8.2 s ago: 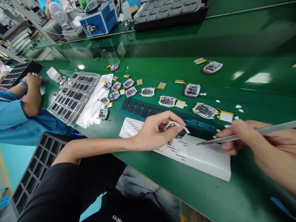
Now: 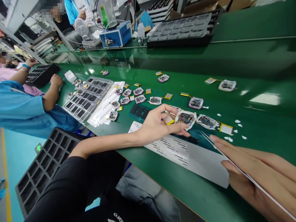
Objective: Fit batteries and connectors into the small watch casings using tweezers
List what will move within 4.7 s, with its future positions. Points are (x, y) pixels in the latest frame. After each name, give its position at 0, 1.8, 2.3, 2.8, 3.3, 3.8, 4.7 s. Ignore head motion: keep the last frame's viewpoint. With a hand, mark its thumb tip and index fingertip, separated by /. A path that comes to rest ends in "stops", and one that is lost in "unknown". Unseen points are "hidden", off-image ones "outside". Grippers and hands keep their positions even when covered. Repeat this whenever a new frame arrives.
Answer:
metal tweezers: (247, 176) (274, 210) (225, 163) (217, 171) (219, 170) (226, 176) (236, 168)
white watch casing with battery: (185, 119) (142, 77) stops
purple watch casing with battery: (163, 78) (191, 110) (195, 143) (191, 141) (186, 137) (191, 150) (187, 143)
left hand: (201, 130)/(177, 115) (201, 106)/(186, 107) (197, 146)/(202, 146) (195, 145)/(198, 144) (192, 141)/(195, 141) (194, 152)/(198, 154) (191, 144)/(196, 144)
right hand: (222, 164)/(218, 146) (225, 162)/(225, 151) (206, 149)/(214, 130) (211, 165)/(201, 145) (212, 160)/(198, 142) (219, 164)/(211, 146) (221, 151)/(207, 139)

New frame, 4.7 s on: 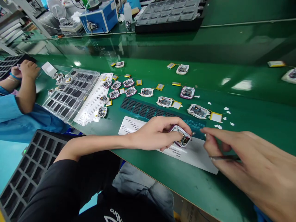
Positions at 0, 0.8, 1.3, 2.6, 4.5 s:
metal tweezers: (229, 158) (212, 167) (202, 170) (227, 148) hidden
purple watch casing with battery: (181, 136) (183, 140) (183, 143) (193, 149) (186, 147)
left hand: (185, 136)/(190, 136) (184, 142)/(181, 131) (189, 146)/(181, 142) (201, 159)/(192, 143) (192, 148)/(185, 141)
right hand: (214, 141)/(200, 130) (205, 160)/(194, 142) (199, 153)/(189, 136) (200, 137)/(198, 150) unknown

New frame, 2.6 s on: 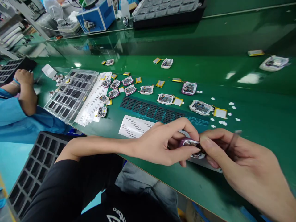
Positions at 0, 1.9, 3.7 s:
metal tweezers: (230, 147) hidden (226, 130)
purple watch casing with battery: (193, 148) (186, 145) (181, 131)
left hand: (202, 158)/(193, 141) (193, 147)/(185, 140) (190, 130)/(184, 129)

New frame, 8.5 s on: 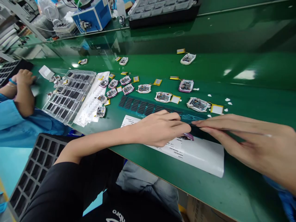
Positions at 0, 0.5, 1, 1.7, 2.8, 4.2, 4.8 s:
metal tweezers: (234, 130) (231, 142) (228, 155) (218, 168) (220, 165) hidden (235, 169)
purple watch casing with battery: (186, 136) (182, 105) (176, 109) (172, 116) (178, 114) (125, 59) (125, 59)
white watch casing with battery: (123, 61) (123, 61) (123, 61) (123, 61) (123, 61) (107, 63) (120, 46)
left hand: (177, 132)/(178, 132) (177, 105)/(187, 109) (194, 116)/(172, 112) (194, 121)/(164, 118) (201, 118)/(178, 110) (110, 63)/(105, 60) (118, 44)/(122, 47)

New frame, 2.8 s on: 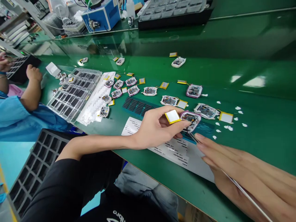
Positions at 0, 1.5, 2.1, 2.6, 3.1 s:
metal tweezers: (229, 177) hidden (247, 185) (241, 174) hidden
purple watch casing with battery: (190, 121) (133, 59) stops
white watch casing with battery: (120, 61) (112, 62) (128, 45) hidden (187, 144)
left hand: (211, 126)/(185, 116) (116, 63)/(110, 59) (126, 44)/(130, 47) (203, 148)/(204, 139) (195, 146)/(199, 139)

